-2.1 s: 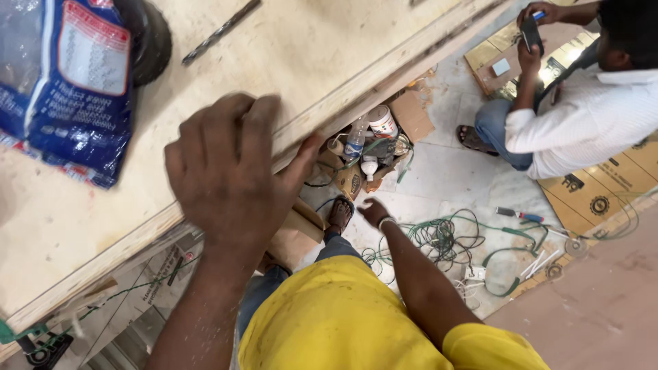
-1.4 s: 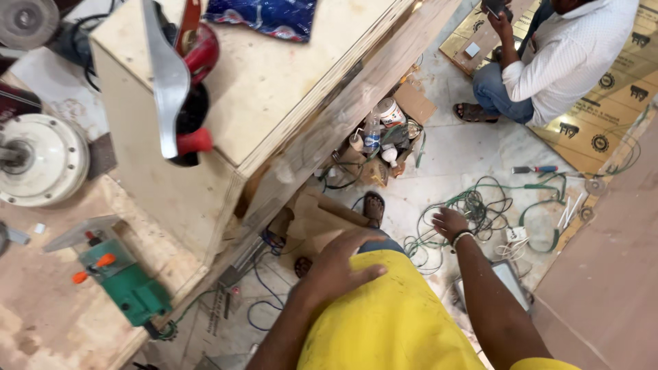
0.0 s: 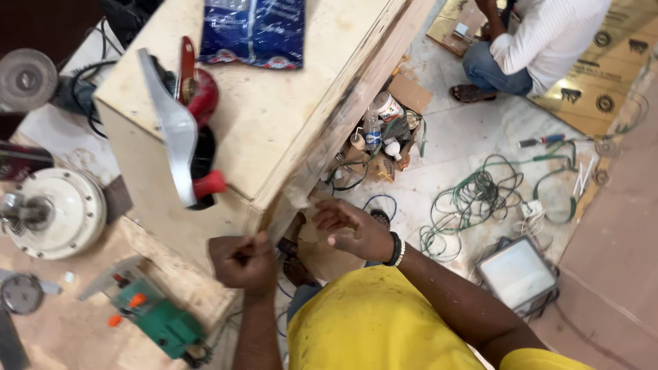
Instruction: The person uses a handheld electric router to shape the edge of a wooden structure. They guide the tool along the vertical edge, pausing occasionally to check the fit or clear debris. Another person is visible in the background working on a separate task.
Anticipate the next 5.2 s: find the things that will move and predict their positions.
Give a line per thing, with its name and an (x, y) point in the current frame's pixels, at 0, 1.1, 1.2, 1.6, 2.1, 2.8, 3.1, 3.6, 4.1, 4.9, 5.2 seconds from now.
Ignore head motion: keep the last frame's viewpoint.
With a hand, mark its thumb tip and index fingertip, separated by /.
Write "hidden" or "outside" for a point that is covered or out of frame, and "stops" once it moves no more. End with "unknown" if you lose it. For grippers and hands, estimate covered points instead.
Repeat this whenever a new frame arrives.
green handheld electric router with orange knobs: (157, 317) (157, 317) (157, 317) (157, 317) (157, 317) (157, 317) (156, 318) (161, 313) (158, 316) (175, 334) (242, 348)
left hand: (263, 233)/(247, 240) (261, 248)/(255, 253) (258, 244)/(253, 249) (234, 295)/(229, 291) (124, 327)/(122, 324) (138, 319)/(135, 318) (152, 317)/(125, 322) (163, 307)/(150, 300) (168, 308)/(145, 297) (188, 330)/(170, 314) outside/(234, 327)
right hand: (329, 241)/(319, 209) (286, 317)/(281, 300) (298, 313)/(293, 298) (324, 304)/(319, 294) (286, 303)/(283, 292) (251, 332)/(251, 319) (243, 336)/(243, 323) (243, 339)/(243, 324) (238, 345)/(239, 328) outside/(233, 336) outside/(243, 348)

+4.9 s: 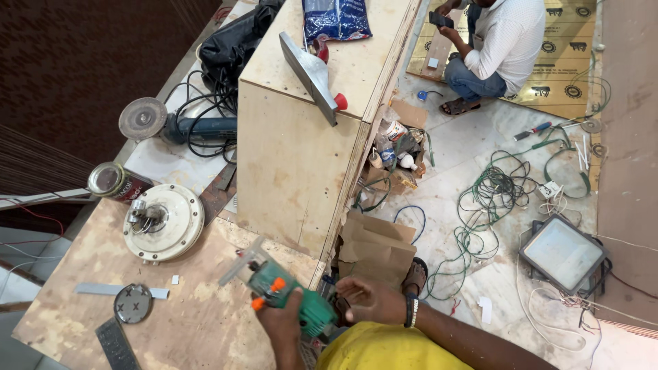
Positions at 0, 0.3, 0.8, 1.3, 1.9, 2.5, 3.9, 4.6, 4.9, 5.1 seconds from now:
green handheld electric router with orange knobs: (288, 295) (362, 271) (445, 236) (457, 235) (452, 236) stops
left hand: (299, 289)/(279, 280) (382, 285)/(350, 253) (423, 228)/(414, 204) (320, 208)/(334, 198) (326, 208)/(340, 201) (316, 212)/(339, 206) (315, 224)/(339, 219) (319, 228)/(337, 221) stops
right hand: (348, 315)/(340, 287) (383, 320)/(355, 285) (440, 264)/(419, 244) (450, 262)/(428, 242) (447, 262)/(426, 240) stops

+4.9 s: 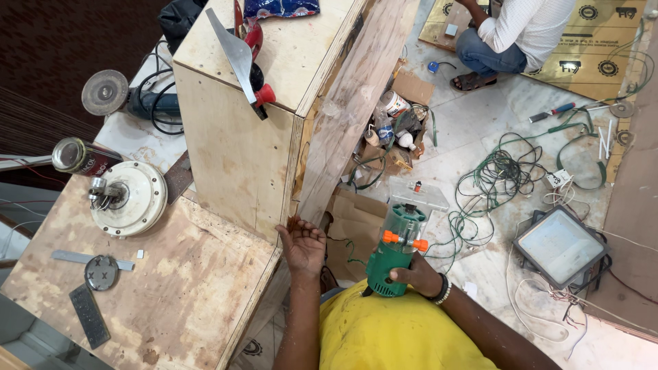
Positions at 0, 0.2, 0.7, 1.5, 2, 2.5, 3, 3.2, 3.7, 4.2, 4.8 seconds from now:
green handheld electric router with orange knobs: (400, 247) (400, 248) (401, 249) (394, 221) (404, 220) (404, 217) (389, 233) (378, 234) (370, 233) (381, 207) (370, 200)
left hand: (276, 227)/(296, 220) (278, 228)/(296, 222) (285, 228)/(302, 221) (402, 223)/(409, 201) (396, 203)/(407, 199) (398, 210)/(405, 200) (391, 227)/(387, 212) (376, 228)/(379, 211) (367, 226)/(373, 207) (376, 201)/(379, 185) (362, 196)/(363, 177)
right hand: (392, 275)/(378, 249) (392, 275)/(378, 249) (395, 278)/(380, 251) (424, 242)/(395, 231) (448, 252)/(432, 222) (450, 249)/(431, 222) (410, 259)/(399, 227) (396, 272)/(389, 228) (389, 262)/(383, 227) (404, 240)/(391, 189) (399, 235)/(381, 184)

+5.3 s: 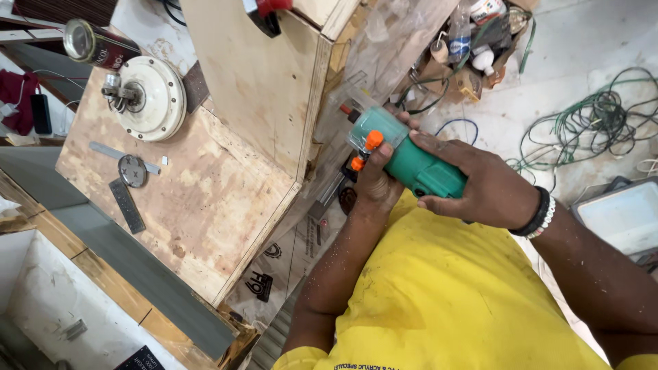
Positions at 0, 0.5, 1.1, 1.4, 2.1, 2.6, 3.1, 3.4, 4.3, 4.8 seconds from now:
green handheld electric router with orange knobs: (399, 151) (395, 151) (394, 153) (392, 154) (476, 158) (495, 151) (459, 154) (434, 147) (501, 146) (510, 151)
left hand: (387, 150)/(392, 112) (386, 150)/(387, 113) (385, 151)/(389, 114) (384, 152)/(387, 115) (359, 135)/(358, 106) (326, 118)/(334, 105) (427, 186)/(442, 133) (420, 141)/(428, 103) (348, 94)/(309, 97) (342, 126)/(298, 122)
right hand: (424, 208)/(416, 132) (420, 208)/(411, 136) (419, 209)/(411, 137) (418, 209)/(408, 138) (491, 208)/(501, 153) (509, 199)/(523, 144) (486, 217)/(485, 148) (463, 202)/(449, 126) (524, 197)/(530, 141) (533, 203)/(539, 146)

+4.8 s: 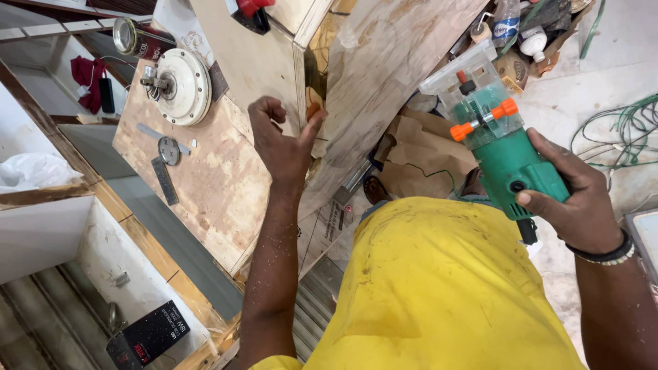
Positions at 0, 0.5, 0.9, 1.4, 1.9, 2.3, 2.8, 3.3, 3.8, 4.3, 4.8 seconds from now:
green handheld electric router with orange knobs: (499, 141) (499, 147) (497, 158) (505, 157) (505, 149) (440, 155) (387, 148) (369, 149) (367, 153) stops
left hand: (325, 110)/(280, 105) (328, 98)/(279, 84) (327, 112)/(269, 82) (335, 94)/(247, 71) (334, 70)/(221, 70) (398, 184)/(378, 160) (383, 143)/(396, 118) (368, 148)/(380, 121) (363, 153)/(376, 125) (360, 156)/(375, 128) (359, 157)/(375, 129)
right hand: (516, 197)/(532, 137) (517, 204)/(532, 143) (515, 211)/(530, 152) (529, 214)/(542, 153) (532, 199)/(538, 141) (470, 200)/(468, 141) (411, 191)/(400, 136) (393, 192)/(380, 138) (387, 197)/(373, 141) (385, 201)/(371, 146) (382, 203)/(371, 147)

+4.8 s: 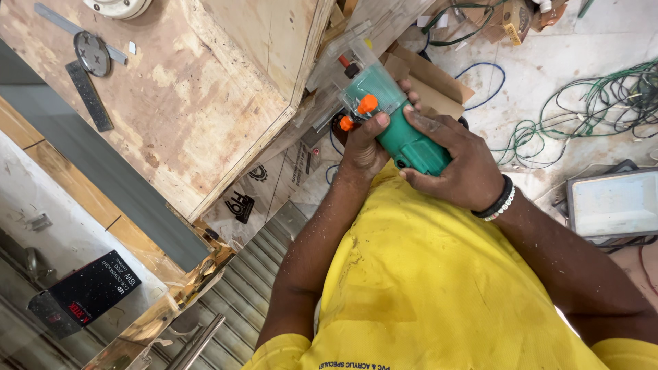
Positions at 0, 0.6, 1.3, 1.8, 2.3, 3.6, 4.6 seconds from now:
green handheld electric router with orange knobs: (391, 119) (390, 123) (388, 124) (387, 125) (385, 126) (380, 132) (375, 133)
left hand: (386, 119)/(402, 85) (384, 122)/(400, 87) (385, 123)/(391, 86) (384, 124)/(390, 87) (381, 126)/(388, 90) (377, 132)/(383, 98) (373, 132)/(378, 102)
right hand: (404, 177)/(407, 110) (405, 179)/(407, 112) (404, 181)/(407, 117) (402, 181)/(406, 118) (400, 181)/(404, 120) (394, 184)/(397, 126) (388, 181)/(391, 127)

